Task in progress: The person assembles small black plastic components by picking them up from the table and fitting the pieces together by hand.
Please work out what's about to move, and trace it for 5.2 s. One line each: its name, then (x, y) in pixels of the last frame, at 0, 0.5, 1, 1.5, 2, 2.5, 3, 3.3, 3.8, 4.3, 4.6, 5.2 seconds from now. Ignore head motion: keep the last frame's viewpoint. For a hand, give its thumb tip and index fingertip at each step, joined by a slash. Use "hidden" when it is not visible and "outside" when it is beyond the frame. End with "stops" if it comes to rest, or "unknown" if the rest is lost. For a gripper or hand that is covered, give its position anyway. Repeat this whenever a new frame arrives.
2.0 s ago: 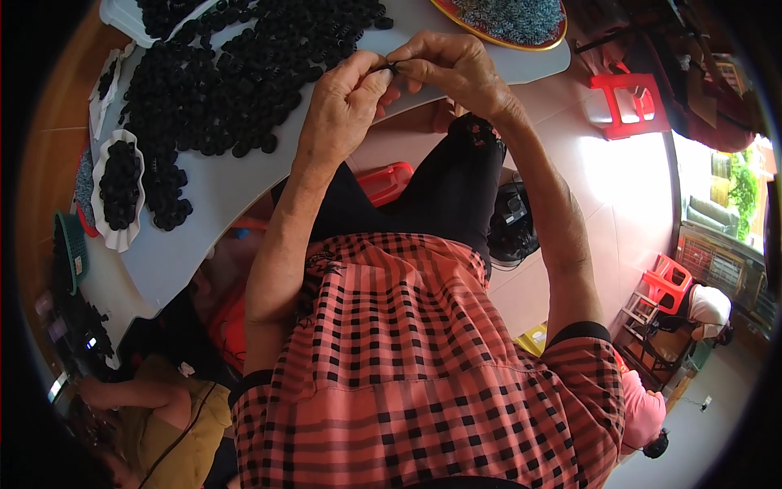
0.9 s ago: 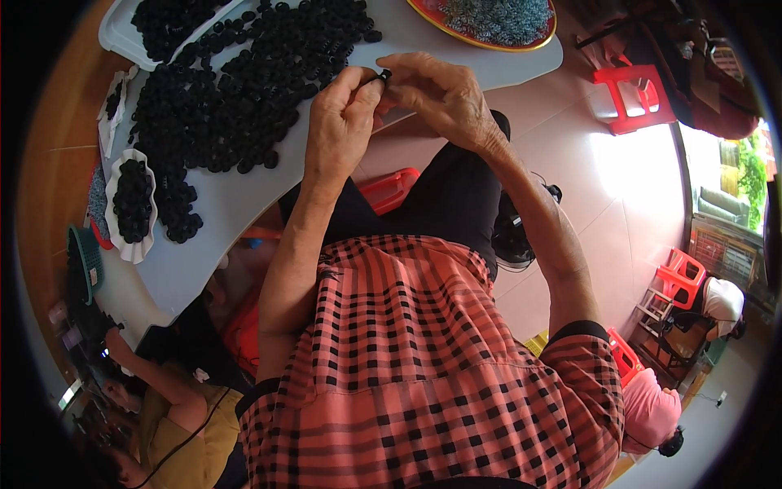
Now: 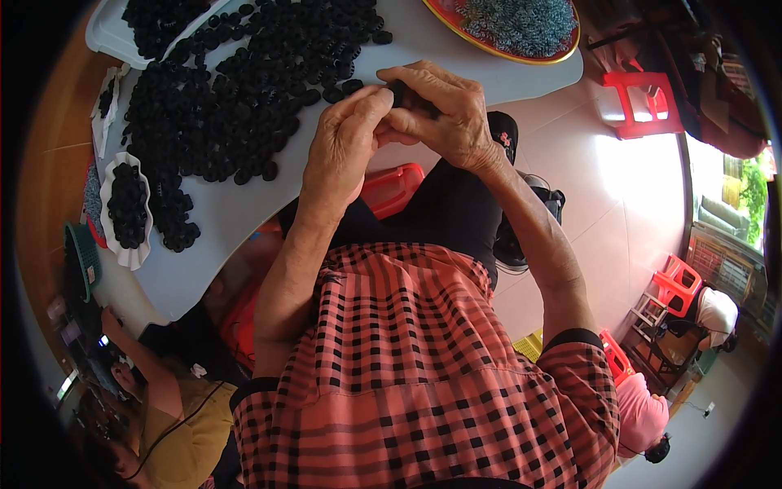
left hand: (381, 92)/(406, 109) (364, 81)/(408, 98) (337, 96)/(362, 87) (343, 98)/(360, 87) (329, 104)/(343, 93) (323, 104)/(342, 95) (335, 120)/(354, 117) (349, 172)/(361, 172) (297, 139)/(315, 133) (314, 140)/(326, 137) stops
right hand: (387, 117)/(387, 75) (382, 128)/(384, 88) outside (334, 21)/(333, 3) (296, 70)/(294, 54) (388, 90)/(378, 77) (374, 79)/(363, 65) (309, 45)/(290, 25) (322, 52)/(308, 40) (320, 45)/(298, 46) (291, 42)/(266, 47) (270, 46)/(258, 39)

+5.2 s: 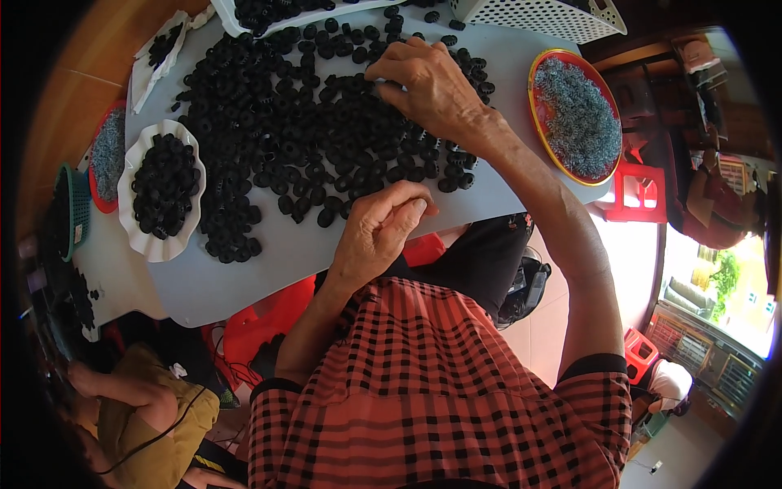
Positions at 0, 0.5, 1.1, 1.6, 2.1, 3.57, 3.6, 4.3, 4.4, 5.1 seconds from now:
black oval plastic housing: hidden hidden hidden hidden (428, 96) (446, 185) (445, 185) (471, 199) stops
small black plastic plunger: hidden (408, 92) (488, 144) (492, 147) (492, 154) stops
left hand: (419, 203)/(429, 201) (418, 198)/(425, 196) (367, 67)/(361, 54) (352, 60)/(343, 51) (425, 99)/(434, 89) (443, 193)/(454, 179) (444, 192)/(455, 178) (468, 207)/(477, 194) (468, 206)/(478, 194) (471, 204)/(483, 191)
right hand: (385, 85)/(375, 71) (415, 99)/(419, 87) (491, 152)/(497, 143) (491, 156)/(500, 149) (490, 160)/(499, 153) (551, 117)/(550, 106) (550, 110)/(549, 99) (552, 98)/(551, 97) (550, 98)/(548, 96) (538, 105)/(539, 98)

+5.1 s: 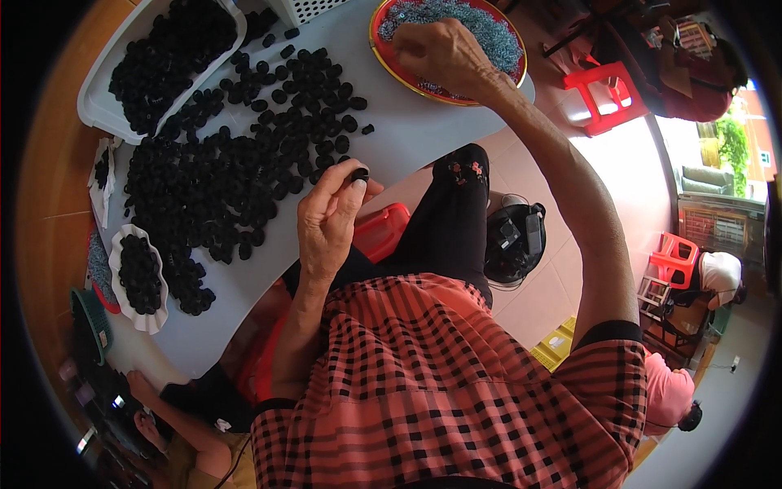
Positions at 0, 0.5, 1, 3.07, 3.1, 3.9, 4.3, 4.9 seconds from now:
black oval plastic housing: (359, 175) (359, 153) (365, 158) (354, 162) (354, 162) (354, 161) (357, 168) (353, 170)
small black plastic plunger: (368, 128) (368, 128) (368, 128) (373, 138) (373, 144) (367, 159) (363, 163) (357, 162)
left hand: (357, 183)/(368, 165) (357, 163)/(364, 148) (368, 172)/(375, 153) (350, 169)/(361, 158) (348, 167)/(358, 156) (349, 169)/(359, 154) (356, 176)/(362, 163) (354, 174)/(360, 163)
right hand: (405, 54)/(404, 47) (414, 36)/(412, 29) (390, 42)/(384, 33) (385, 140)/(376, 131) (384, 146)/(374, 137) (378, 160)/(366, 154) (372, 159)/(362, 157) (368, 165)/(353, 156)

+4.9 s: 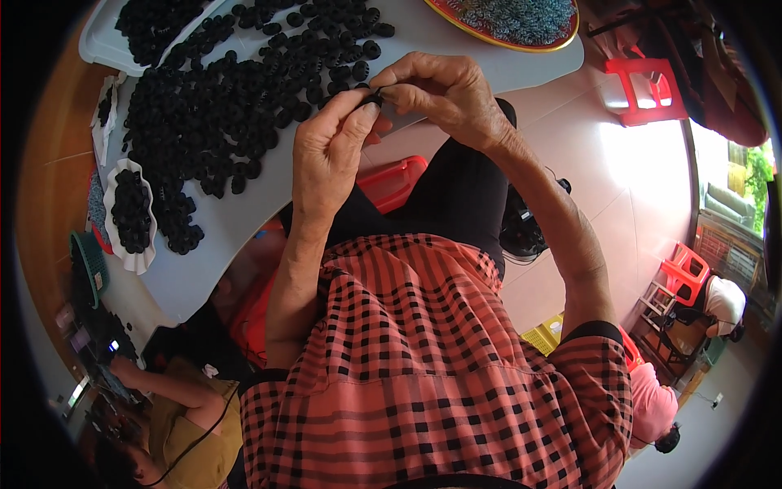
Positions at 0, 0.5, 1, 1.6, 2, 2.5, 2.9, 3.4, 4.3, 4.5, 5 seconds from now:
black oval plastic housing: (371, 100) (374, 97) (374, 92) (363, 89) (373, 100) (395, 93) hidden hidden hidden hidden hidden
left hand: (372, 104)/(381, 94) (377, 101)/(380, 98) (367, 97)/(379, 99) (353, 95)/(378, 108) (354, 92)/(383, 105) (344, 107)/(375, 121) (363, 119)/(384, 129) (364, 126)/(386, 130) (341, 117)/(370, 117) (340, 119)/(369, 119) (345, 150)/(362, 154)
right hand: (390, 96)/(374, 85) (392, 98)/(377, 86) (367, 125)/(365, 76) (362, 116)/(355, 75) (372, 120)/(364, 85) (388, 107)/(385, 84) outside (295, 18)/outside (340, 42)/(324, 34) (354, 19)/(339, 8) (285, 79)/(264, 70)

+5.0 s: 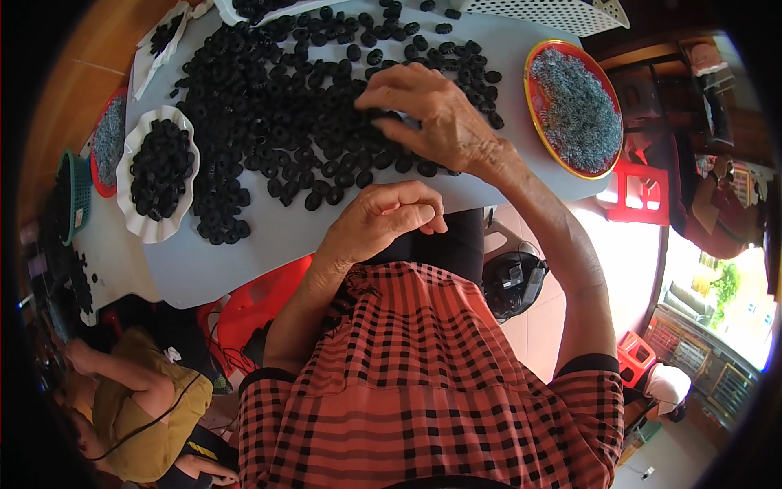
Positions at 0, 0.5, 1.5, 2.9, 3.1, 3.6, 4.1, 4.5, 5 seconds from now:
black oval plastic housing: hidden hidden hidden (445, 150) (447, 163) (447, 162) (446, 165) (466, 187) (472, 179)
small black plastic plunger: hidden hidden (469, 113) hidden hidden (494, 140) stops
left hand: (432, 211)/(439, 217) (414, 204)/(428, 207) (421, 198)/(429, 197) (435, 147)/(450, 136) (434, 148)/(445, 139) (446, 171)/(447, 150) (448, 173)/(447, 161) (468, 193)/(468, 181) (475, 187)/(476, 178)
right hand: (391, 117)/(376, 99) (407, 100)/(405, 91) (471, 121)/(473, 113) (477, 172)/(482, 148) (455, 180)/(460, 158) (457, 175)/(459, 158) (483, 175)/(482, 160) (526, 96)/(524, 90) (537, 90)/(537, 82)

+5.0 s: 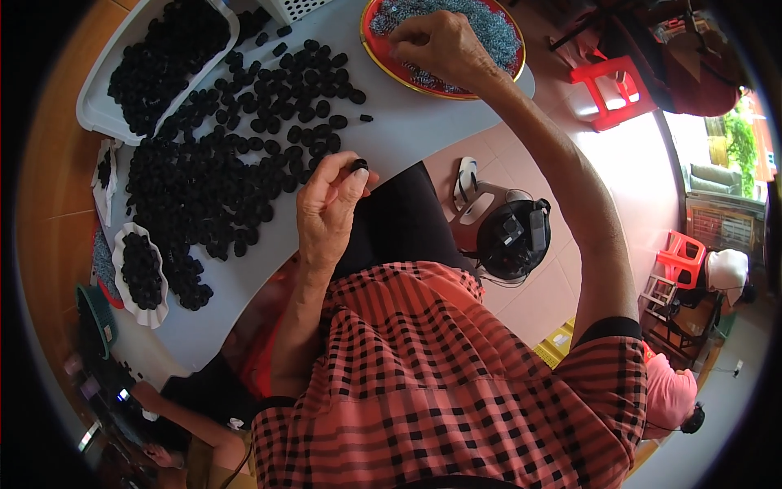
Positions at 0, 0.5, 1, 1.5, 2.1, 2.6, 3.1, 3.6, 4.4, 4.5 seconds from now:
black oval plastic housing: (358, 165) (355, 157) (346, 140) (346, 147) (344, 167) (343, 159) stops
small black plastic plunger: (365, 117) (365, 117) hidden hidden (369, 116) (352, 152) stops
tiny metal spring: hidden (382, 54) (347, 127) (346, 141) hidden hidden hidden hidden hidden hidden
left hand: (363, 171)/(365, 162) (358, 163)/(363, 153) (349, 144)/(354, 136) (349, 154)/(353, 142) (347, 174)/(352, 162) (342, 165)/(349, 152) (348, 166)/(356, 153) (348, 164)/(355, 154) (352, 163)/(358, 159) (351, 164)/(358, 160)
right hand: (398, 44)/(396, 37) (387, 52)/(382, 43) (356, 126)/(347, 117) (361, 141)/(352, 132) (371, 117)/(363, 107) (355, 146)/(347, 144) (361, 148)/(349, 141) (363, 156)/(350, 147) stops

